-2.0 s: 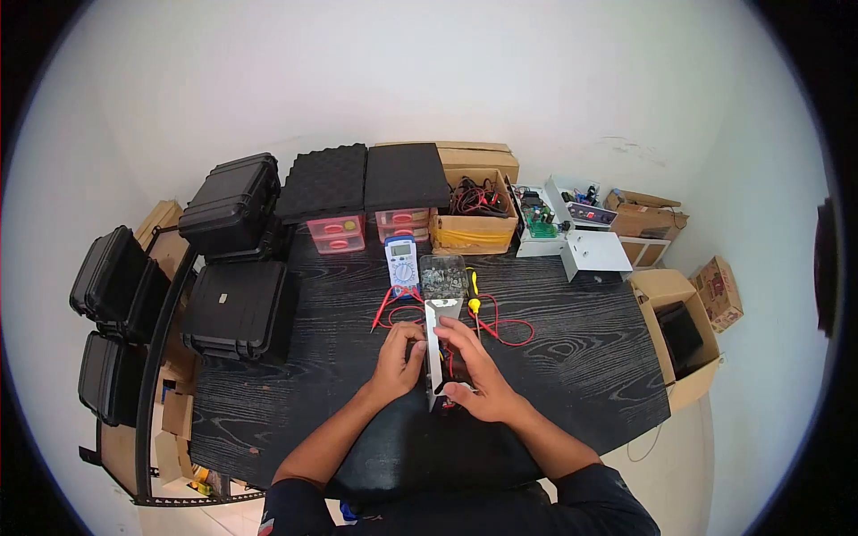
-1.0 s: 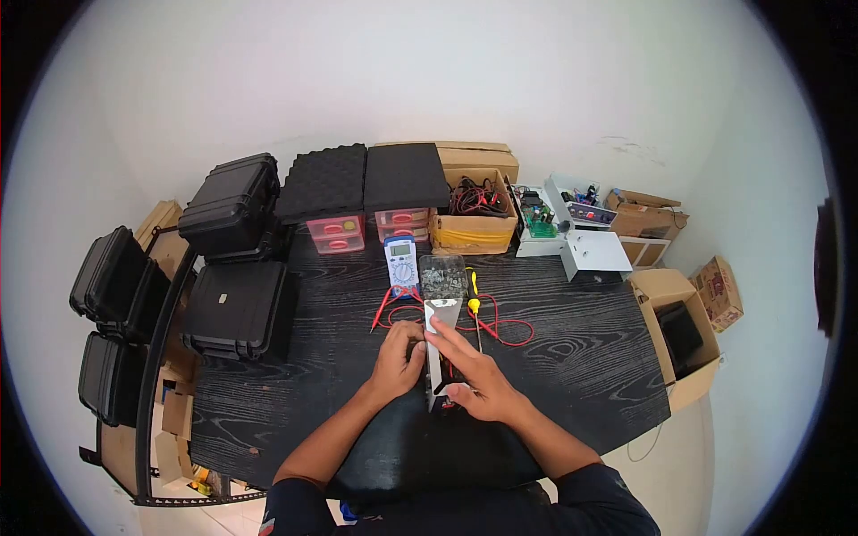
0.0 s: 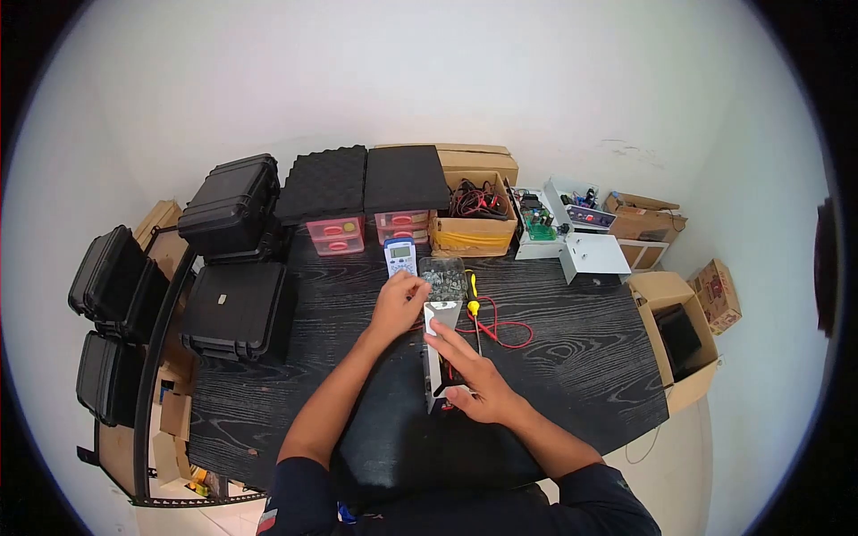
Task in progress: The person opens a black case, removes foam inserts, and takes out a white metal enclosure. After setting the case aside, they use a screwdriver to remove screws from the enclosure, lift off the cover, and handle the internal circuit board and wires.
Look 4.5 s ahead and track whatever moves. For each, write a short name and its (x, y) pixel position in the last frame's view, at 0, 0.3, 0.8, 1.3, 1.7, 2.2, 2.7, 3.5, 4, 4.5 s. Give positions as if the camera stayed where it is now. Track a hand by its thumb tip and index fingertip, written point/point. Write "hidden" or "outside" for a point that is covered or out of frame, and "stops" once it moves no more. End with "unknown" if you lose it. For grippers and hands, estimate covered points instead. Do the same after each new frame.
white metal enclosure with circuit board and wires: (440, 356) (442, 356) (441, 357) (442, 357) (442, 358) (441, 359) (441, 359) (442, 357) (445, 357) (422, 372)
left hand: (424, 287)/(425, 284) (424, 288)/(425, 280) (425, 381)/(424, 371) (426, 378)/(424, 370) (425, 372)/(422, 366) (426, 374)/(422, 364) (427, 373)/(423, 366) (412, 306)/(410, 309) (439, 320)/(442, 304) (403, 328)/(405, 320)
right hand: (444, 393)/(431, 336) (446, 392)/(431, 337) (443, 392)/(433, 336) (444, 389)/(432, 336) (446, 393)/(433, 336) (444, 392)/(432, 336) (448, 391)/(432, 336) (444, 393)/(433, 336) (453, 415)/(454, 333) (439, 415)/(430, 334)

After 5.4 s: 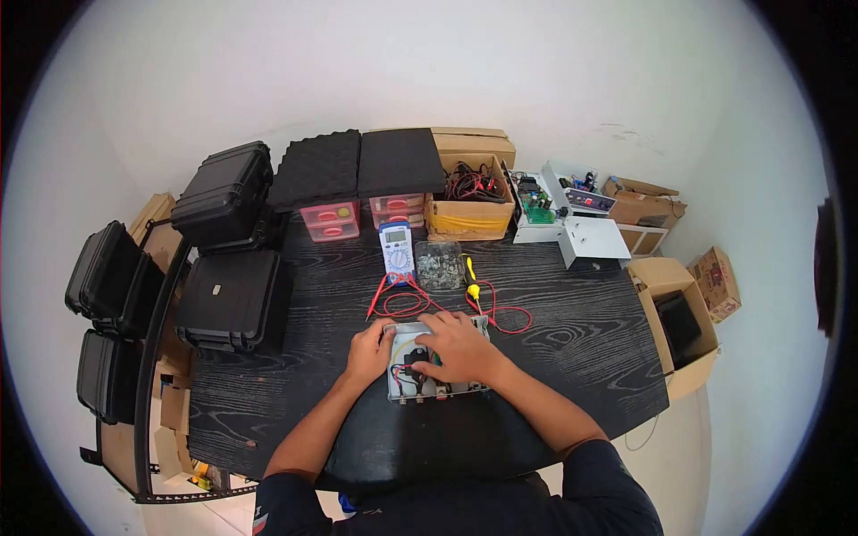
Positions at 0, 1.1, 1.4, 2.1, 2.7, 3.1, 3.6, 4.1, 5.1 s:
left hand: (392, 331)/(392, 325) (409, 347)/(410, 339) (410, 347)/(409, 342) (408, 346)/(410, 342) (413, 366)/(410, 348) (411, 380)/(412, 356) (413, 382)/(411, 358) (412, 373)/(407, 348) (410, 381)/(410, 356)
right hand: (422, 370)/(422, 343) (417, 346)/(415, 337) (420, 347)/(412, 337) (447, 262)/(447, 254) (431, 366)/(424, 360) (435, 355)/(426, 348) (435, 355)/(426, 346) (431, 358)/(424, 352) (427, 343)/(427, 338)

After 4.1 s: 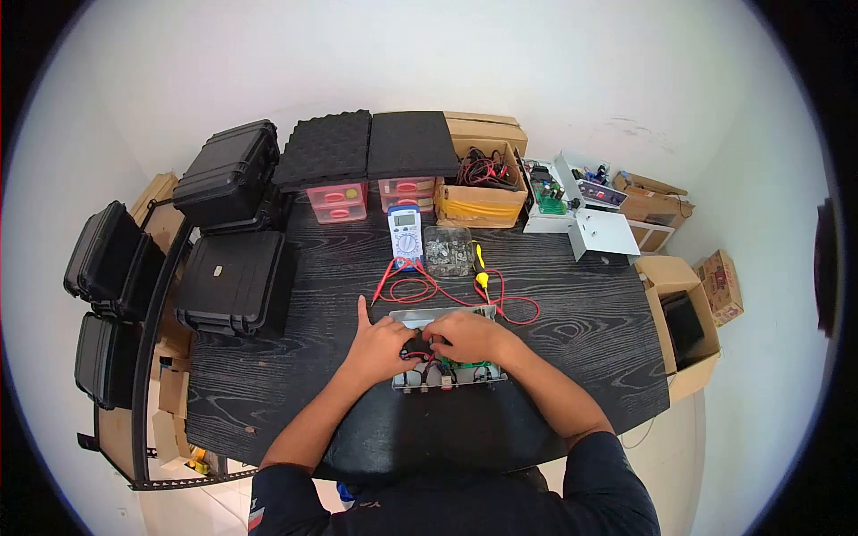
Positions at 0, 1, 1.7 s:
left hand: (417, 362)/(413, 336) (415, 370)/(416, 344) (418, 336)/(414, 333)
right hand: (437, 347)/(430, 340) (435, 332)/(435, 327) (431, 319)/(422, 314)

